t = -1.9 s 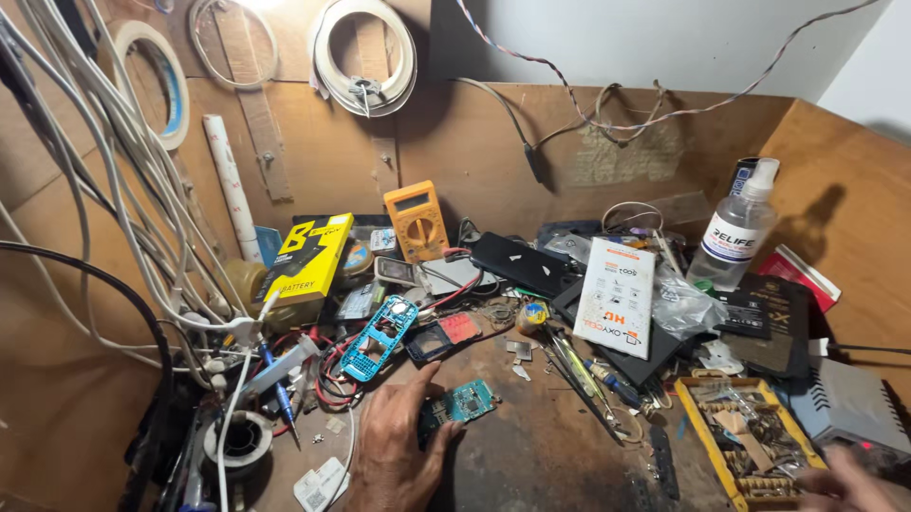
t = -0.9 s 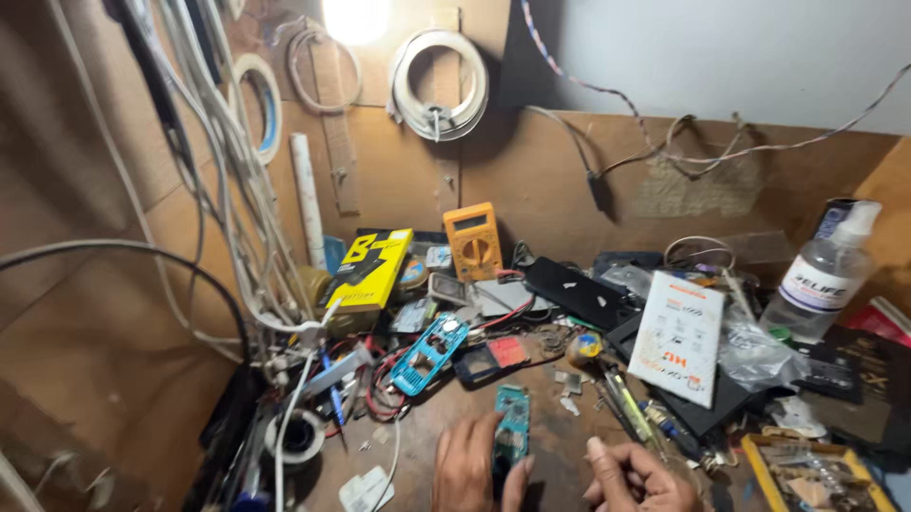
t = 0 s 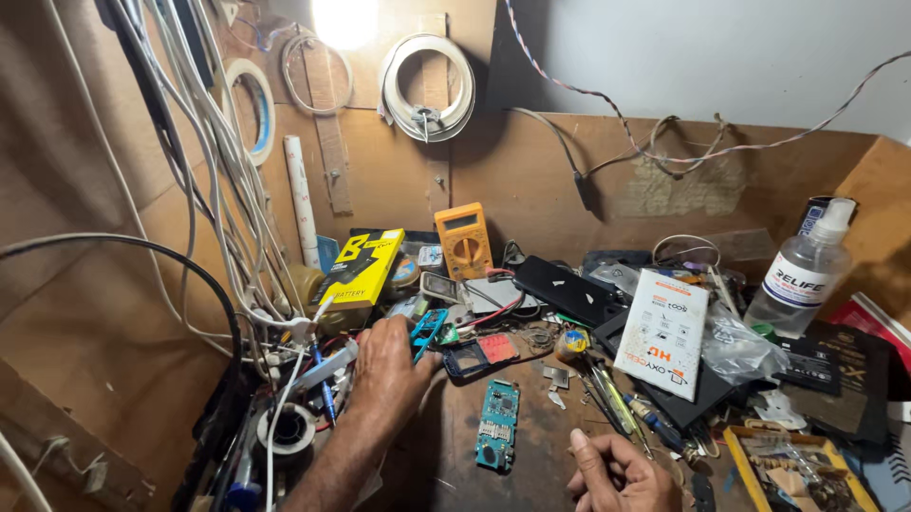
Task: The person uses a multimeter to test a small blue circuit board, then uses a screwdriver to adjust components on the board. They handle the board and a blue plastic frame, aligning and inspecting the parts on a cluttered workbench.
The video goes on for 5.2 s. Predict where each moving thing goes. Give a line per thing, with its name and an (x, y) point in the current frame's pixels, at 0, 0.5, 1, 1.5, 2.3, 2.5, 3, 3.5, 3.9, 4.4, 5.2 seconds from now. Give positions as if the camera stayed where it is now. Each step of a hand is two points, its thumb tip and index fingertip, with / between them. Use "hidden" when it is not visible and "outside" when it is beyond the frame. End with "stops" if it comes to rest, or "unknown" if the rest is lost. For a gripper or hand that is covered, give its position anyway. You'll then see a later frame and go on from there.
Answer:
blue plastic phone frame: (426, 334) (472, 331) (553, 379) (542, 393) stops
black phone cover with red keypad: (481, 356) (481, 356) (481, 356) (481, 356) (504, 344) (508, 369) stops
red multimeter probe with lead: (384, 377) (384, 377) (384, 377) hidden hidden hidden (400, 373) (419, 349) (408, 347) (430, 319) (450, 300)
black multimeter probe with lead: hidden hidden hidden hidden hidden hidden hidden hidden (433, 301) (446, 294) (427, 327)
left hand: (434, 361)/(408, 334) (477, 369)/(440, 327) (537, 383)/(500, 346) (411, 347)/(419, 335) (445, 320)/(441, 319) (443, 350)/(443, 350) (373, 346)/(376, 345) (405, 355)/(401, 340) (426, 305)/(418, 293) (436, 276)/(435, 254) (440, 310)/(436, 287)
right hand: (575, 436)/(577, 458) (576, 429)/(577, 451) (597, 385)/(596, 383) (565, 386)/(570, 382) (564, 382)/(568, 384) (563, 383)/(567, 384) (562, 386)/(566, 386) (563, 387)/(568, 387) (564, 388)/(568, 388) (541, 381)/(547, 379) (455, 284)/(451, 287)

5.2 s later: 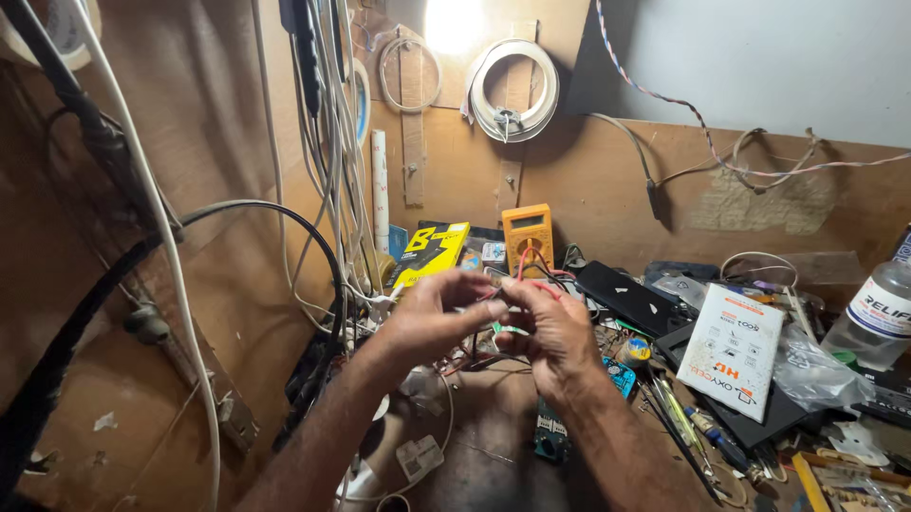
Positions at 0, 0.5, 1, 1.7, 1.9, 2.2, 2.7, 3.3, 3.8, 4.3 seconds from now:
red multimeter probe with lead: (512, 296) (509, 280) (475, 288) (529, 348) (534, 354) (546, 353) (587, 316) (547, 401) (596, 367) (634, 374)
black multimeter probe with lead: (481, 320) (474, 305) (478, 316) (491, 332) (502, 313) (494, 317) (540, 254) (498, 359) (569, 343) (598, 346)
left hand: (498, 305)/(494, 283) (477, 232)/(473, 236) (462, 208)/(466, 218) (473, 244)/(471, 245) (457, 239)/(459, 241) (420, 274)/(409, 271) (476, 341)/(483, 344) (491, 274)/(491, 286) (495, 283)/(494, 295) (544, 252)/(493, 236)
right hand: (513, 283)/(508, 285) (508, 291)/(496, 291) (490, 334)/(484, 330) (482, 337)/(494, 321) (495, 302)/(494, 319) (525, 260)/(504, 274) (579, 229)/(559, 238) (531, 359)/(505, 368) (598, 340)/(566, 355) (619, 363)/(591, 360)

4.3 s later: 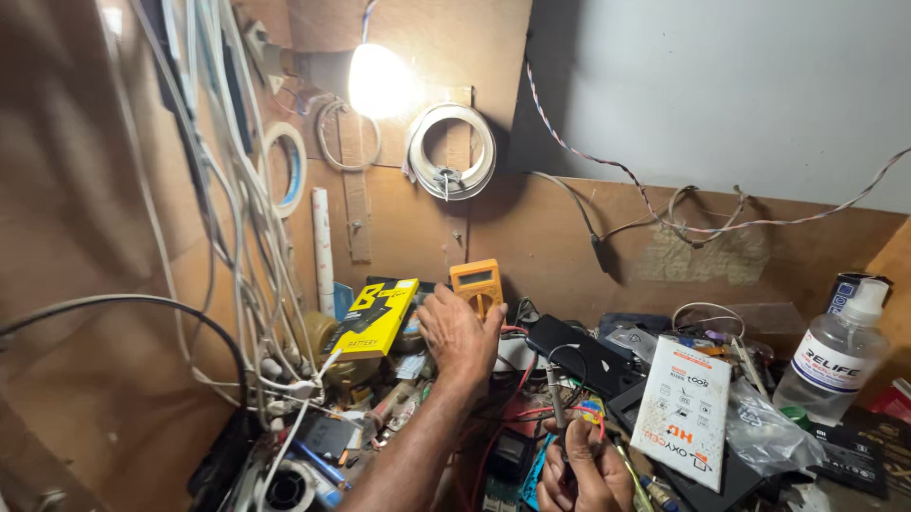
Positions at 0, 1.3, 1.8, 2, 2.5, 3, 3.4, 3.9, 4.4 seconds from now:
red multimeter probe with lead: (596, 441) (601, 438) (602, 439) (602, 439) (604, 439) (575, 431) (534, 372) (513, 389) (473, 457)
black multimeter probe with lead: (558, 410) (570, 402) (567, 401) (567, 402) (570, 401) (536, 424) (423, 404) (417, 400) (426, 427)
left hand: (501, 308)/(448, 292) (470, 326)/(478, 320) (486, 323)/(480, 317) (492, 315)/(483, 310) (483, 295)/(471, 304) (524, 401)/(522, 399) (408, 379)/(429, 386) (441, 397)/(443, 380) (458, 421)/(465, 421)
right hand: (580, 429)/(552, 425) (592, 419)/(570, 426) (592, 419)/(566, 424) (591, 420)/(564, 423) (590, 417)/(561, 417) (551, 419)/(538, 432) (526, 344)/(504, 365) (488, 280)/(432, 327) (487, 472)/(477, 444)

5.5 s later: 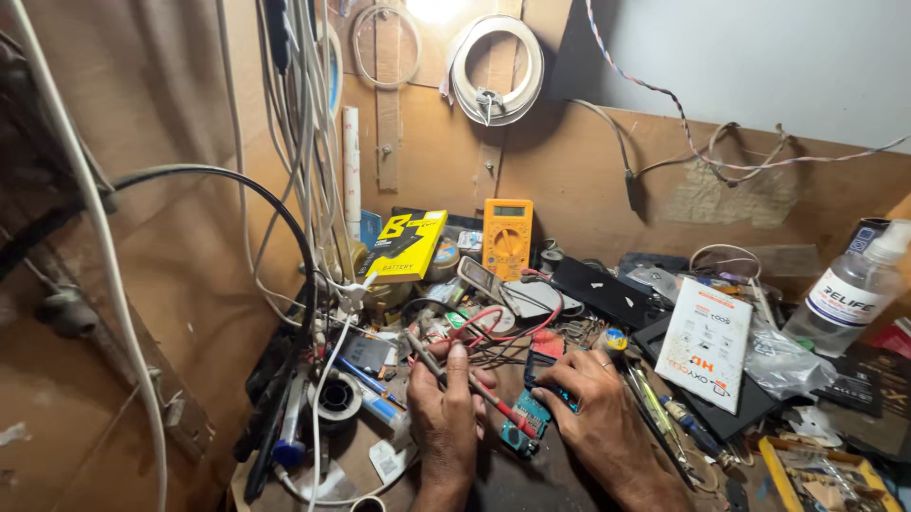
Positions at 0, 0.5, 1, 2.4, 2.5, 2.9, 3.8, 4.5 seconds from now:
black phone cover with red keypad: (544, 358) (582, 354) (587, 369) (592, 359) stops
red multimeter probe with lead: (498, 402) (500, 407) (487, 408) (501, 394) (507, 393) (556, 331) (577, 345) (578, 357)
black multimeter probe with lead: (427, 358) (433, 357) (417, 356) (435, 353) (444, 349) (439, 336) (474, 347) (462, 352)
left hand: (456, 347)/(465, 354) (462, 349)/(473, 361) (444, 345)/(460, 347) (457, 338)/(473, 343) (465, 338)/(483, 345) (448, 333)/(479, 346) (486, 355)/(486, 353) (485, 358)/(475, 349)
right hand: (539, 394)/(543, 382) (605, 379)/(597, 360) (595, 418)/(591, 399) (563, 398)/(558, 382) (545, 412)/(538, 387) (558, 362)/(547, 371) (555, 377)/(557, 373) (545, 373)/(545, 364)

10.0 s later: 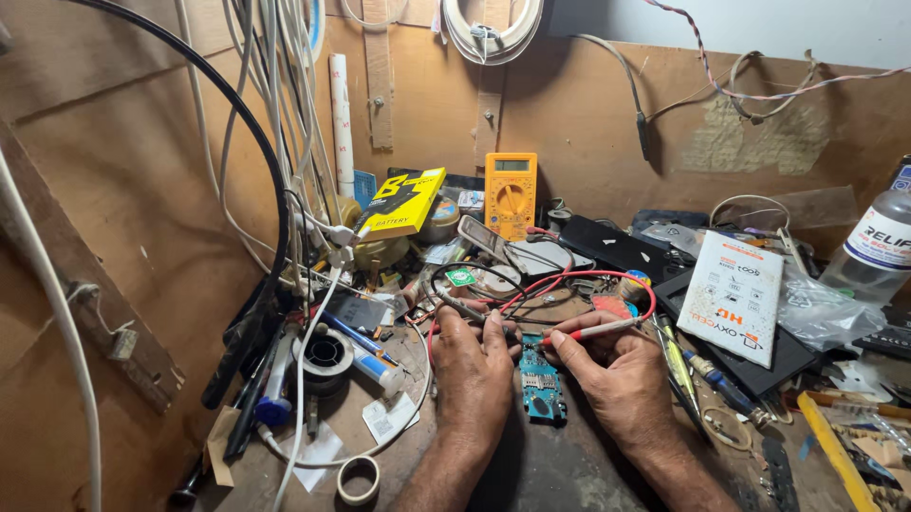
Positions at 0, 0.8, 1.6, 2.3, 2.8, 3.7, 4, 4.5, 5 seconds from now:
red multimeter probe with lead: (596, 330) (596, 331) (596, 330) (595, 330) (597, 331) (595, 331) (606, 294) (542, 296) (523, 304)
black multimeter probe with lead: (470, 313) (470, 313) (470, 314) (470, 314) (471, 314) (472, 313) (469, 286) (562, 298) (567, 300)
left hand: (497, 315)/(482, 310) (497, 314)/(484, 312) (496, 315)/(484, 311) (497, 314)/(485, 311) (495, 317)/(483, 312) (499, 314)/(486, 310) (492, 308)/(493, 296) (546, 323)/(536, 321) (541, 311)/(540, 301)
right hand: (558, 339)/(556, 334) (558, 339)/(558, 335) (559, 339)/(558, 335) (556, 339)/(555, 335) (558, 339)/(558, 335) (558, 339)/(558, 335) (580, 325)/(582, 303) (563, 333)/(558, 314) (552, 339)/(546, 324)

